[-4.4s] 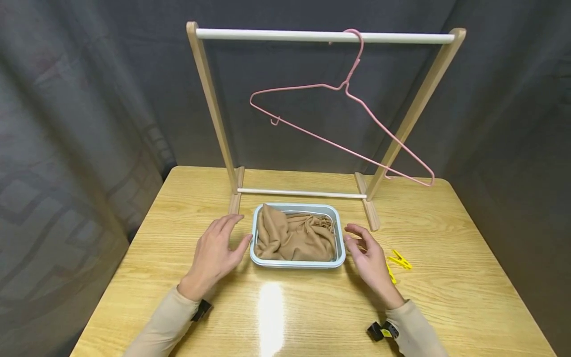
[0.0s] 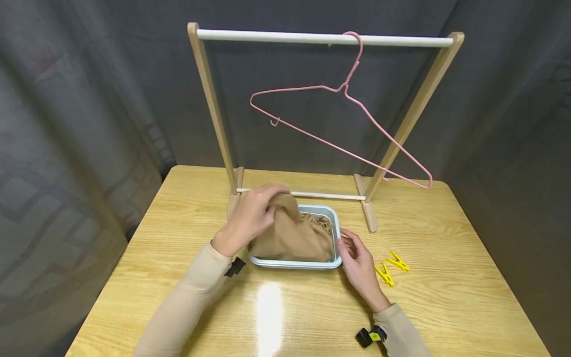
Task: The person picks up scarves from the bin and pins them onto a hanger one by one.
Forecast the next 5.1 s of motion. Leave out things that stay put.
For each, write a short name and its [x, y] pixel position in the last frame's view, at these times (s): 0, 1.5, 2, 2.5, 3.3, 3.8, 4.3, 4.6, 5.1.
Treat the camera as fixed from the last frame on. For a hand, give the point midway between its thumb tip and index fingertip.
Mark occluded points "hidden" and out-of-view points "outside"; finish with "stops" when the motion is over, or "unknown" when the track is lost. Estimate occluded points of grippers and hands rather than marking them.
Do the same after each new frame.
tan scarf: [291, 233] [295, 232] [293, 234] [287, 235] [295, 234] [284, 216] [279, 206] [278, 228] [284, 233]
left hand: [282, 199] [283, 225] [292, 219] [263, 237] [296, 234] [282, 178] [271, 144] [282, 183] [302, 231]

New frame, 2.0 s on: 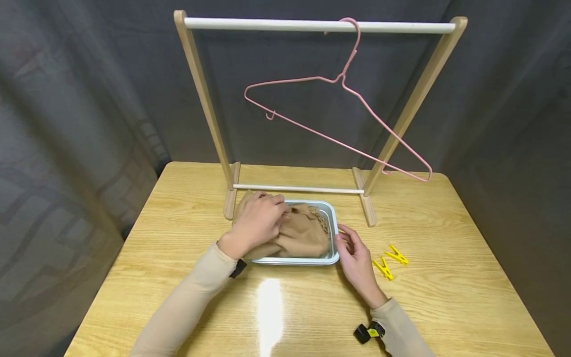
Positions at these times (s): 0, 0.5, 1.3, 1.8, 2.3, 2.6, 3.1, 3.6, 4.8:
tan scarf: [291, 231] [284, 232] [292, 232] [280, 214] [275, 204] [275, 225] [281, 230] [282, 230] [285, 209]
left hand: [289, 216] [260, 234] [293, 231] [278, 174] [266, 139] [279, 180] [300, 228] [288, 237] [291, 164]

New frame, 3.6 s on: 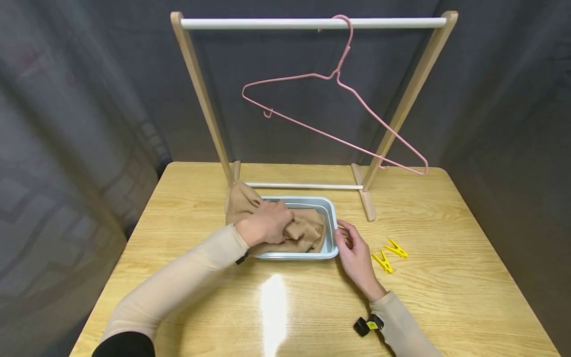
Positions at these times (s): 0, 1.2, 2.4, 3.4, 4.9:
tan scarf: [282, 226] [283, 204] [283, 219] [278, 222] [282, 228]
left hand: [287, 233] [288, 161] [276, 211] [271, 206] [298, 259]
right hand: [341, 228] [340, 228] [360, 214] [387, 173] [386, 179]

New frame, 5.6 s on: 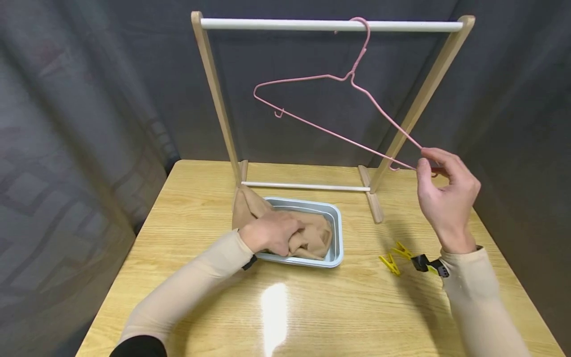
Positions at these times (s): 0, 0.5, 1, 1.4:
tan scarf: [287, 228] [286, 230] [296, 225] [302, 217]
left hand: [294, 246] [297, 243] [307, 218] [306, 199]
right hand: [428, 153] [429, 133] [415, 137] [416, 139]

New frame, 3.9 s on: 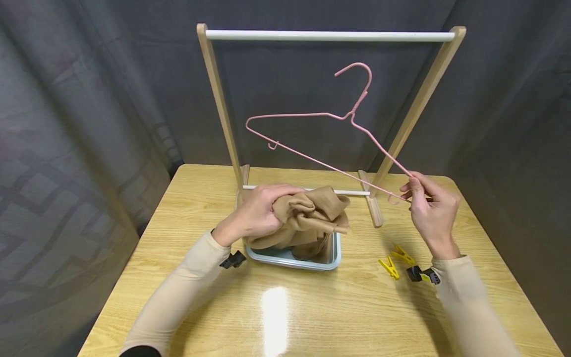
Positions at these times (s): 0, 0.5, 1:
pink wire hanger: [344, 145] [340, 157] [340, 161]
right hand: [414, 175] [409, 187] [414, 190]

